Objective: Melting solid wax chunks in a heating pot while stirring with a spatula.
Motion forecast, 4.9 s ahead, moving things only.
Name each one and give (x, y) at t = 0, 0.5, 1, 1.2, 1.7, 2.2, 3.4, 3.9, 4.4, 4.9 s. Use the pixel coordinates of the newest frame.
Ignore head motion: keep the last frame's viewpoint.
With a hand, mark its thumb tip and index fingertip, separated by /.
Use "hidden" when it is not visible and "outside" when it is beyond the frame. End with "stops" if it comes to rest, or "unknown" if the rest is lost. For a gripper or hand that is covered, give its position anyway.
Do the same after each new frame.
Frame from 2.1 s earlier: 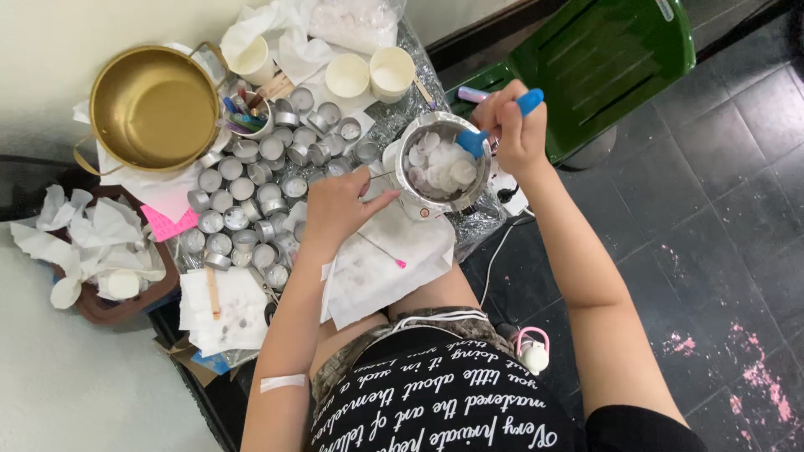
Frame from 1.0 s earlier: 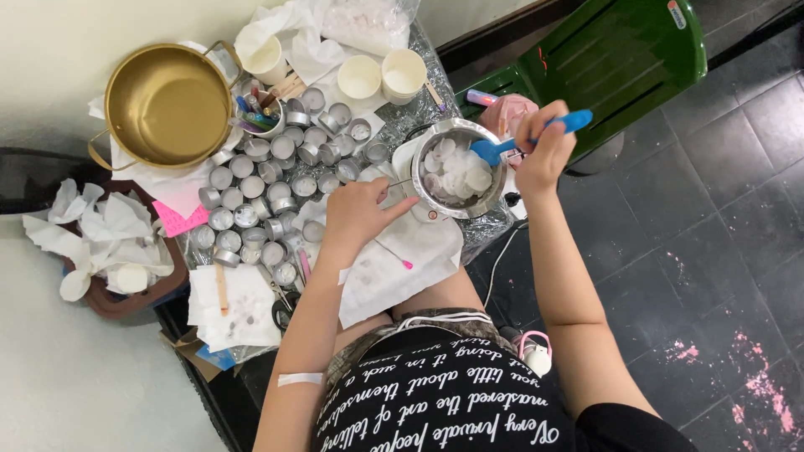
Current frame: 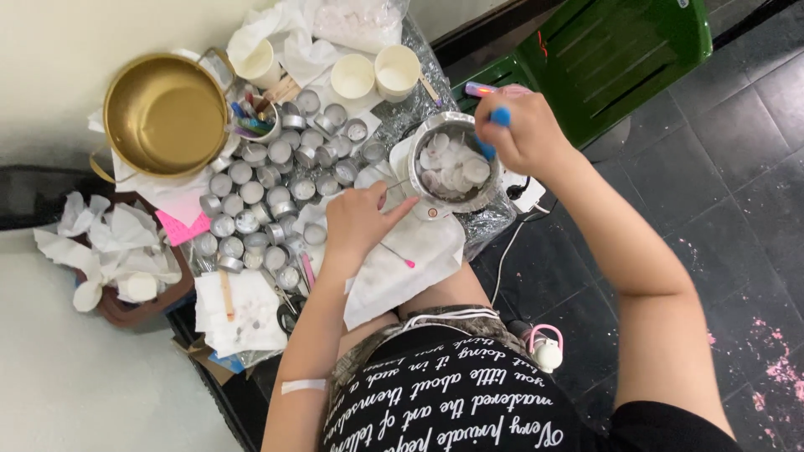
blue silicone spatula: (491, 134) (515, 106) (525, 106) (527, 108) (528, 111) (533, 115) (513, 174) (492, 157) (502, 136) (528, 123)
right hand: (483, 118)/(489, 124) (531, 66)/(522, 90) (562, 55)/(542, 80) (567, 58)/(545, 83) (574, 63)/(549, 87) (581, 69)/(556, 90) (539, 192)/(518, 185) (478, 158)/(487, 158) (505, 120)/(502, 131) (571, 88)/(551, 109)

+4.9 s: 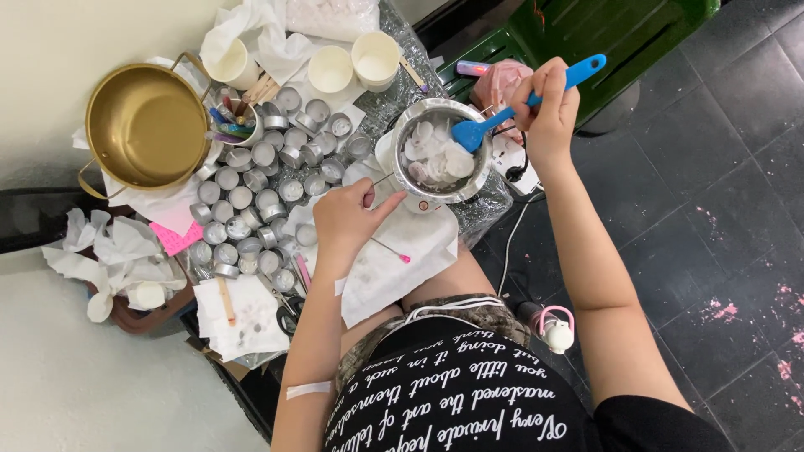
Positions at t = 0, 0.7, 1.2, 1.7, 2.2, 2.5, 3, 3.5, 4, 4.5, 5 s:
blue silicone spatula: (518, 108) (521, 106) (493, 114) (484, 85) (479, 79) (484, 78) (488, 84) (472, 106) (480, 115) (498, 98) (506, 119)
right hand: (560, 67)/(540, 91) (565, 65)/(543, 88) (511, 75)/(504, 81) outside/(540, 33) outside/(524, 11) outside/(530, 16) outside/(542, 26) (504, 23)/(488, 60) (554, 23)/(531, 65) (538, 43)/(529, 60) (558, 54)/(542, 79)

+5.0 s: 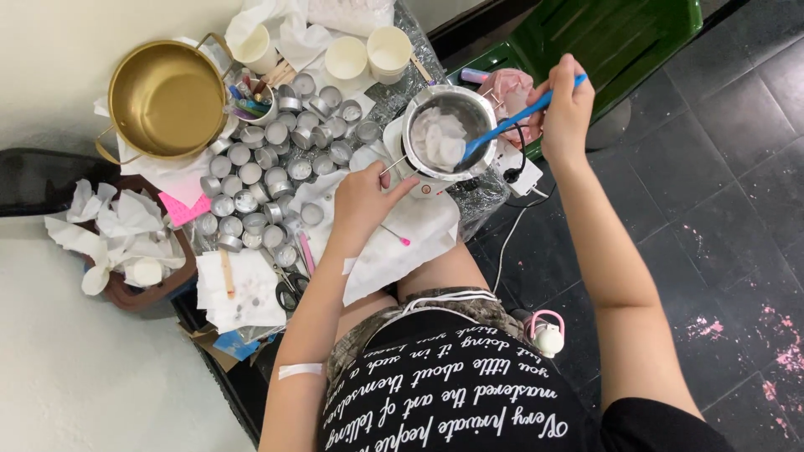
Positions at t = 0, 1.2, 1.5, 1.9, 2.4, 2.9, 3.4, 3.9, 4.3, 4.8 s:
blue silicone spatula: (518, 118) (543, 156) (546, 157) (546, 156) (547, 155) (552, 155) (495, 131) (500, 92) (508, 97) (493, 109)
left hand: (418, 183)/(380, 191) (464, 218)/(480, 185) (469, 220)/(477, 185) (470, 227)/(468, 189) (478, 221)/(477, 183) (479, 230)/(479, 188) (401, 192)/(383, 173) (408, 195)/(389, 178) stops
right hand: (571, 58)/(554, 81) (635, 144)/(607, 149) (637, 144)/(608, 151) (640, 142)/(611, 149) (640, 142)/(612, 151) (645, 141)/(617, 151) (500, 140)/(495, 129) (548, 44)/(521, 67) (578, 47)/(543, 68) (509, 96)/(499, 103)

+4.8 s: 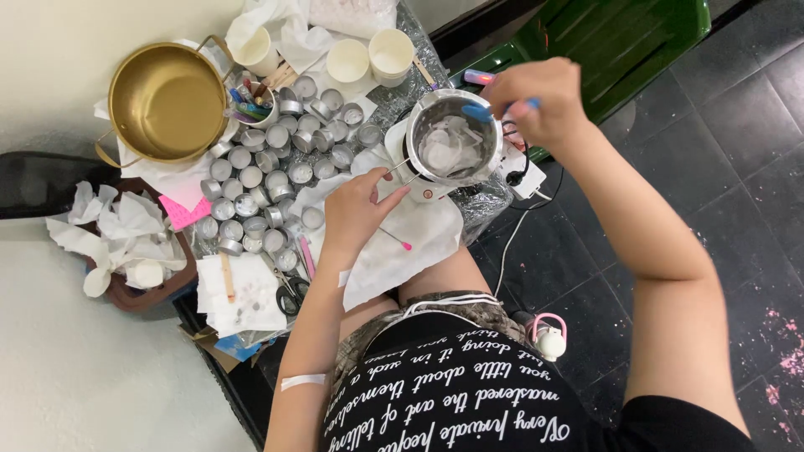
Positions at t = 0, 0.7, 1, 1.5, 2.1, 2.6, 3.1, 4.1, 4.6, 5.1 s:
blue silicone spatula: (498, 109) (477, 91) (446, 101) (461, 96) (499, 135) (490, 120) (490, 116) (525, 113) (547, 112) (528, 111)
left hand: (409, 190)/(388, 181) (407, 176)/(383, 180) (404, 172)/(384, 178) (398, 169)/(383, 177) (393, 176)/(383, 185) (398, 178)/(386, 187) stops
right hand: (514, 97)/(503, 104) (516, 22)/(505, 71) (464, 59)/(463, 104) (485, 36)/(484, 87) (528, 106)/(513, 145) (527, 71)/(525, 118) (490, 50)/(490, 102) (603, 46)/(576, 86) (658, 50)/(619, 89) (607, 47)/(580, 87)

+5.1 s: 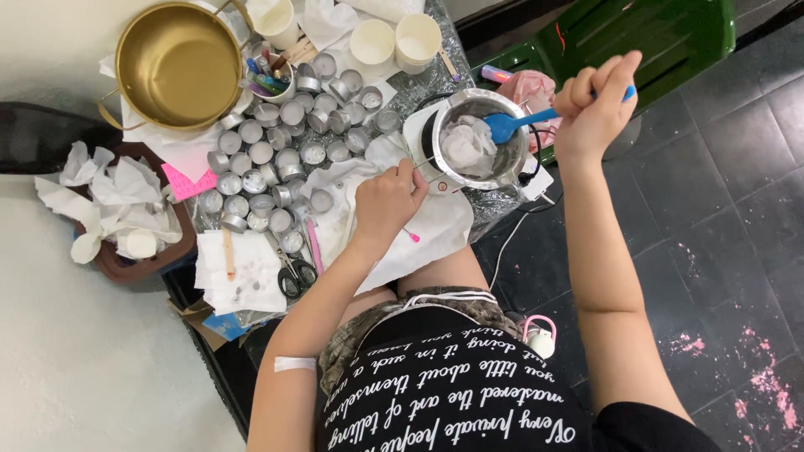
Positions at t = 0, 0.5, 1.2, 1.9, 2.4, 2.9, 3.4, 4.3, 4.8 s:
blue silicone spatula: (550, 114) (535, 94) (552, 107) (488, 194) (492, 187) (499, 182) (519, 185) (514, 122) (511, 114)
right hand: (639, 57)/(605, 96) (604, 8)/(587, 56) (648, 32)/(614, 83) (515, 218)/(503, 234) (547, 229)/(512, 231) (564, 216)/(528, 221) (616, 200)/(570, 217) (606, 89)/(563, 121) (587, 76)/(556, 118)

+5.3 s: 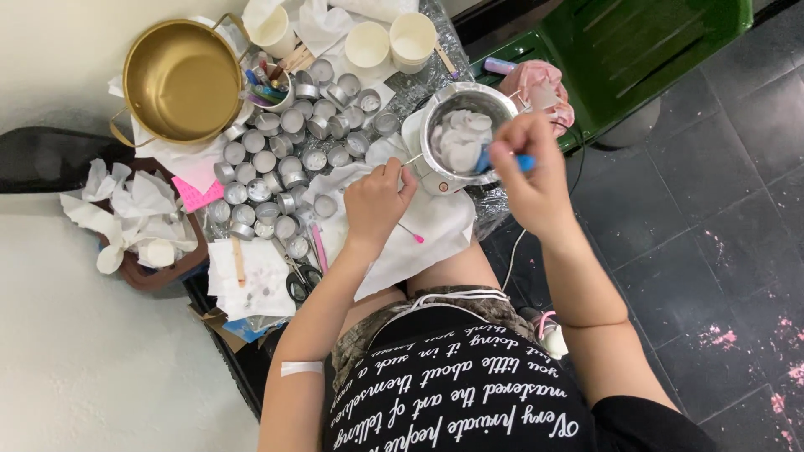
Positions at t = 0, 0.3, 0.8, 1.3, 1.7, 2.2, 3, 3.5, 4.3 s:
blue silicone spatula: (499, 161) (489, 161) (489, 69) (460, 143) (495, 74) (440, 136) (532, 119) (438, 98) (500, 154)
right hand: (498, 141)/(508, 149) (475, 157)/(483, 148) (499, 46)/(509, 32) (431, 154)/(439, 138) (510, 52)/(517, 46) (416, 169)/(443, 134) (540, 100)/(549, 97) (420, 88)/(429, 73) (498, 138)/(510, 133)

